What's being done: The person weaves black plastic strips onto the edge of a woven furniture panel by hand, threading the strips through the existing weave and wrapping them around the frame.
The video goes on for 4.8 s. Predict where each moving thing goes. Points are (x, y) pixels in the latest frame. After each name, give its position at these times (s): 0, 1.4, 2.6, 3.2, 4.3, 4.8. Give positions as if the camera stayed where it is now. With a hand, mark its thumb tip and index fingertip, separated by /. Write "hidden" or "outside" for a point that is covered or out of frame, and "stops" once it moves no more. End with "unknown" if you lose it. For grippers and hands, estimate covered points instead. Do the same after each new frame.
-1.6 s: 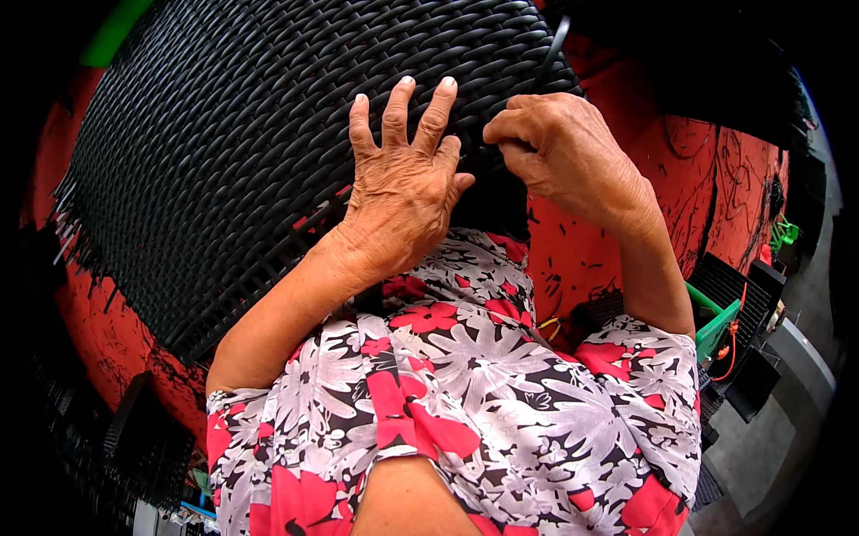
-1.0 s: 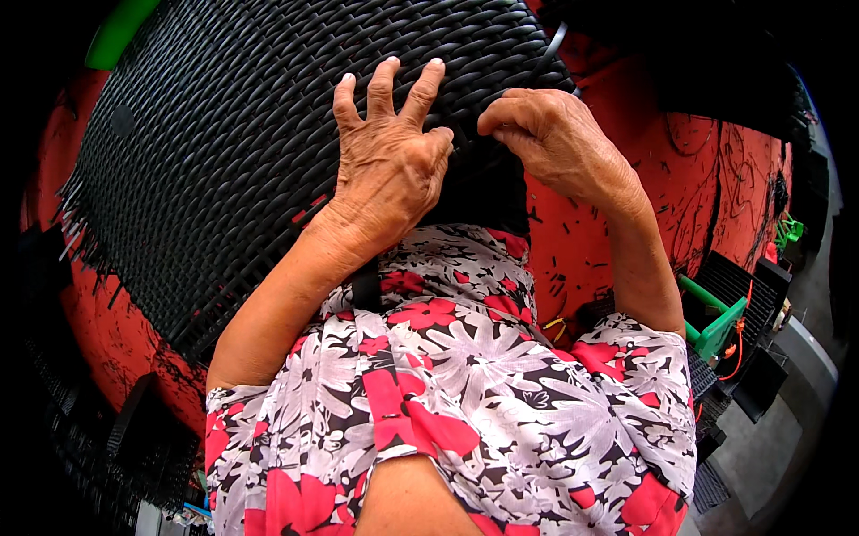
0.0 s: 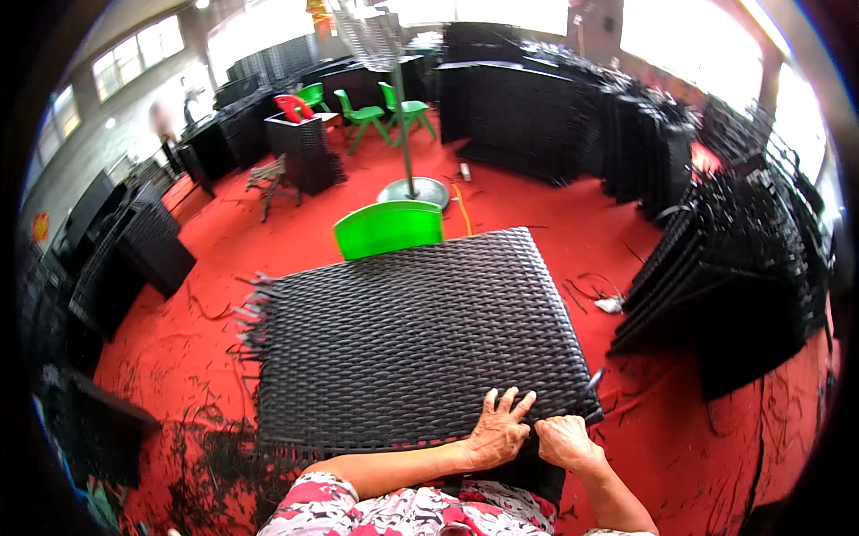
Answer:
black plastic strip: (591, 385) (519, 430) (532, 436) (506, 445) (504, 450) (496, 439)
left hand: (526, 435)/(524, 430) (509, 437)/(508, 431) (517, 449)/(513, 446) (497, 453)/(498, 448) (488, 456)/(482, 456) (486, 449)/(485, 444)
right hand: (547, 437)/(548, 437) (524, 431)/(515, 414) (549, 441)/(539, 435) (515, 441)/(511, 427) (516, 450)/(522, 452) (509, 447)/(509, 445)

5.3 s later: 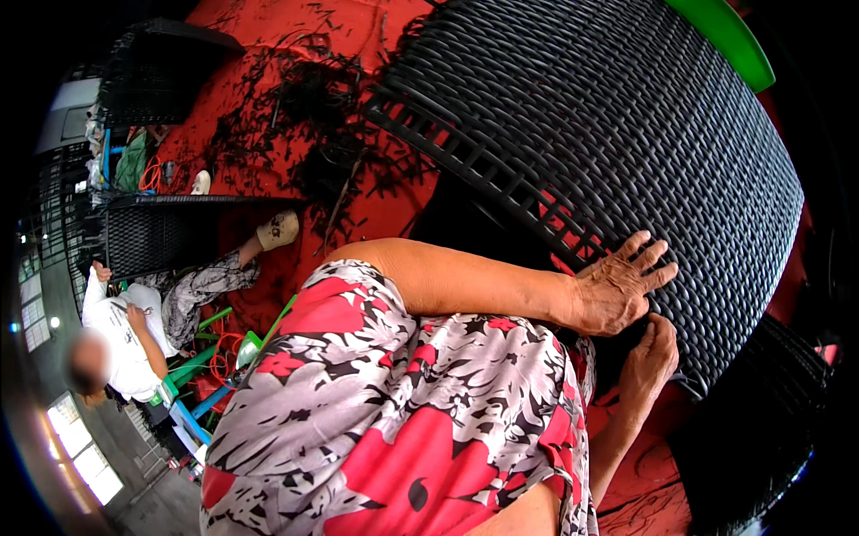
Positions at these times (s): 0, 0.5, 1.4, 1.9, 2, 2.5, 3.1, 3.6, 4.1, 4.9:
black plastic strip: (650, 311) (661, 312) (621, 287) (610, 287) (599, 280) (607, 257) (602, 268) (596, 259) (602, 262) (594, 237)
left hand: (637, 316)/(638, 304) (638, 304)/(635, 302) (596, 281)/(605, 273) (597, 290)/(603, 288) (586, 278)/(597, 270) (580, 254)/(583, 241) (583, 259)/(580, 251) (582, 261)/(582, 252) (581, 259)/(589, 252) (575, 226)/(572, 214)
right hand: (654, 324)/(652, 315) (667, 323)/(679, 312) (631, 304)/(629, 291) (608, 292)/(619, 276) (601, 291)/(610, 281) (612, 277)/(614, 267) (613, 290)/(614, 279) (604, 275)/(606, 265) (607, 277)/(613, 267) (601, 267)/(613, 256)

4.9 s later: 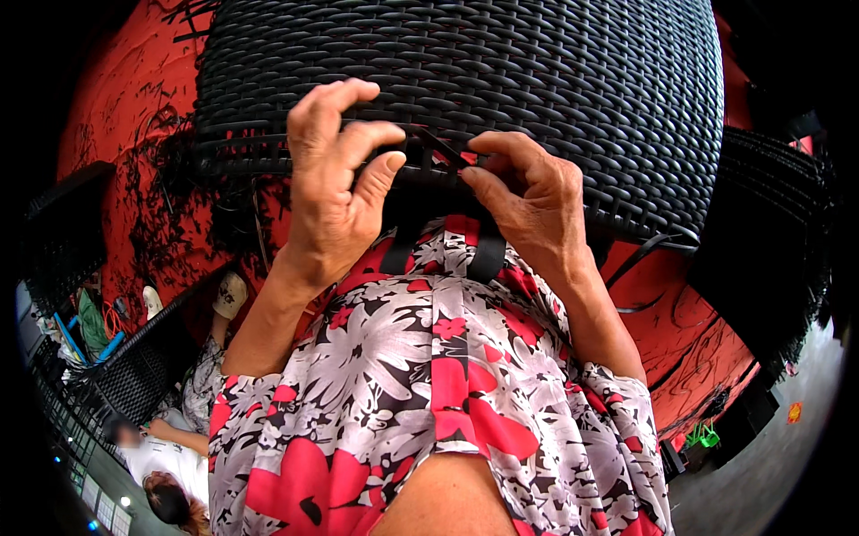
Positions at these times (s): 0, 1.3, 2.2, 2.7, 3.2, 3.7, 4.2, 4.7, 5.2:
black plastic strip: (443, 149) (411, 161) (392, 156) (341, 134) (287, 126) (272, 135) (283, 138) (174, 147) (122, 163)
left hand: (403, 154)/(391, 145) (399, 160)/(393, 154) (362, 147)/(352, 145) (285, 139)/(279, 140) (323, 153)/(310, 119) (252, 124)/(268, 117) (226, 130)/(247, 125) (137, 151)/(146, 140) (66, 191)/(73, 176)
right hand: (470, 175)/(478, 155) (424, 162)/(424, 157) (405, 153)/(414, 151) (368, 141)/(355, 121) (354, 152)/(341, 127) (647, 261)/(638, 260) (733, 273)/(741, 244) (704, 283)/(698, 287) (675, 249)/(696, 228)

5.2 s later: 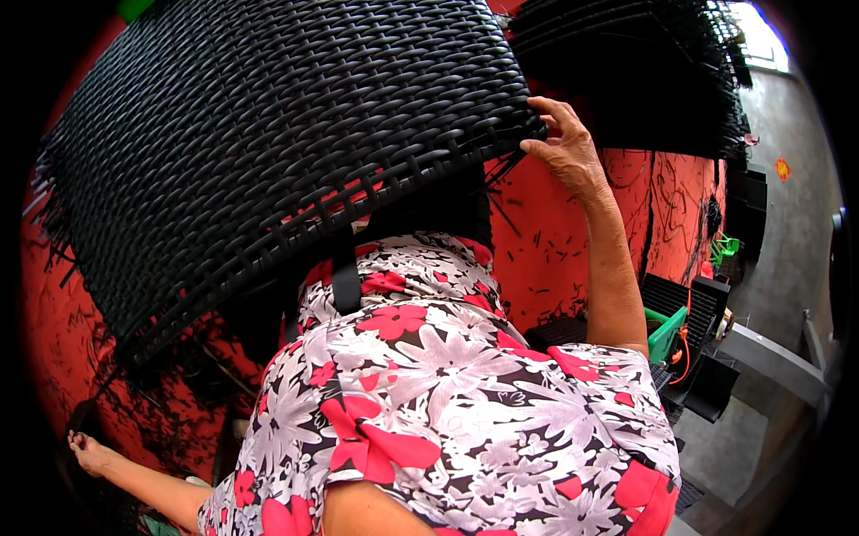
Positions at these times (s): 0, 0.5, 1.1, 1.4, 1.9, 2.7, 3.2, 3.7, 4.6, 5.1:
black plastic strip: (91, 399) (101, 405) (100, 401) (203, 265) (203, 265) (203, 265) (203, 265) hidden hidden hidden
black plastic strip: hidden hidden hidden hidden hidden hidden hidden hidden (449, 167) (364, 226)
left hand: (70, 447)/(67, 432) (93, 439)/(93, 429) (81, 421)/(76, 417) (102, 306)/(59, 323) (161, 309)/(154, 322) (254, 231)/(247, 221) (347, 214)/(359, 184) (352, 227)/(363, 201) (465, 110)/(486, 172) (348, 249)/(356, 253)
right hand: (522, 143)/(528, 107) (490, 132)/(482, 126) (511, 150)/(515, 139) (422, 167)/(411, 121) (283, 212)/(267, 201) (410, 175)/(418, 155) (431, 178)/(416, 157) (494, 163)/(511, 173) (484, 136)/(481, 137) (374, 227)/(394, 146)

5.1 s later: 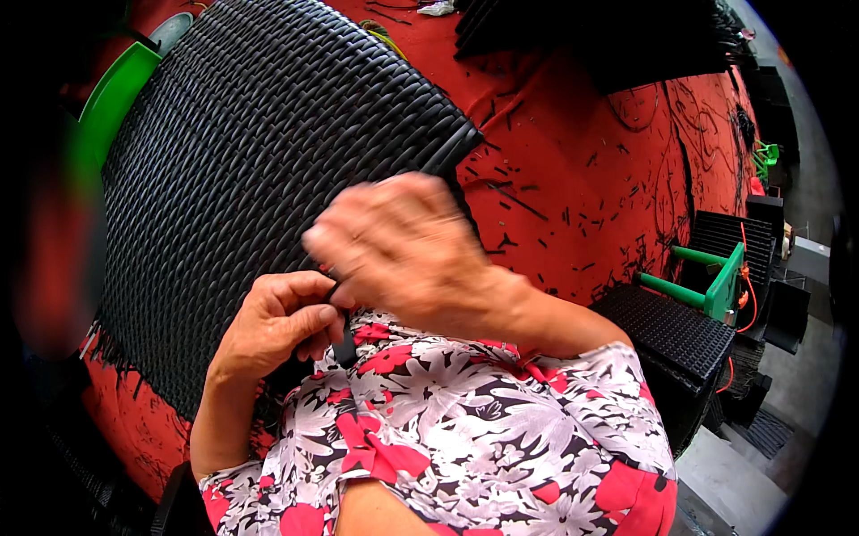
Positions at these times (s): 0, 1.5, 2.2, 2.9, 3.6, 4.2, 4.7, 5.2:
black plastic strip: (336, 291) (404, 286) (410, 280) (468, 149) (466, 147) (464, 153) (456, 163) (440, 171)
left hand: (335, 308)/(346, 307) (390, 301)/(390, 306) (384, 303)/(381, 309) (413, 207)/(425, 184) (442, 195)/(432, 170) (440, 192)/(435, 167) (421, 211)/(426, 182) (419, 231)/(415, 224)
right hand: (340, 291)/(323, 232) (433, 316)/(432, 296) (466, 283)/(460, 279) (500, 139)/(504, 134) (477, 150)/(486, 149) (472, 144)/(470, 141) (460, 141)/(457, 135) (460, 151)/(454, 150)

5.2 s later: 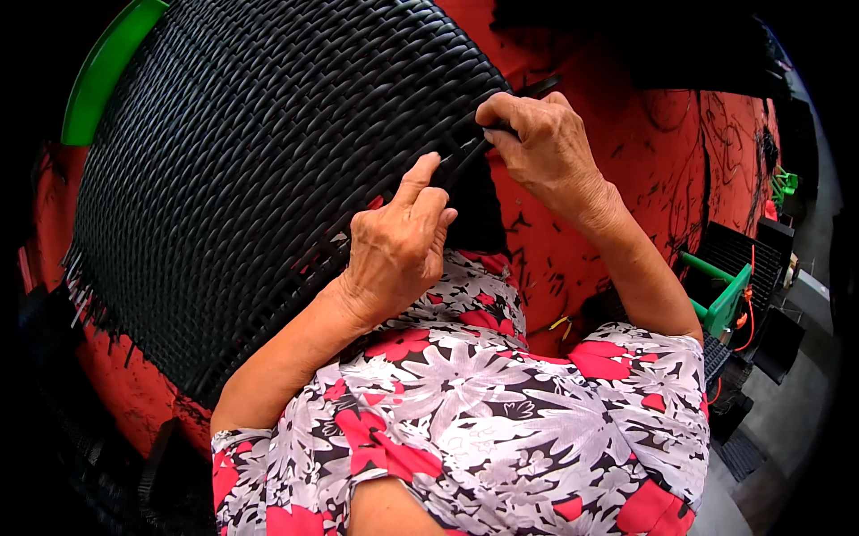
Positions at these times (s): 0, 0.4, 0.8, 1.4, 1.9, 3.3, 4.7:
black woven furniture panel: (248, 167) (250, 167) (256, 168) (273, 172) (273, 180) hidden hidden
black plastic strip: (470, 145) (503, 118) (512, 109) (503, 117) (476, 132) (473, 148) (489, 112)
left hand: (440, 209)/(437, 202) (459, 242)/(464, 231) (376, 190)/(397, 184) (372, 154)/(400, 143) (369, 150)/(403, 136) unknown
right hand: (495, 126)/(488, 125) (508, 123)/(496, 107) (512, 111)/(495, 102) (513, 106)/(497, 104) (488, 142)/(463, 140) (480, 159)/(472, 148) (452, 168)/(430, 155)

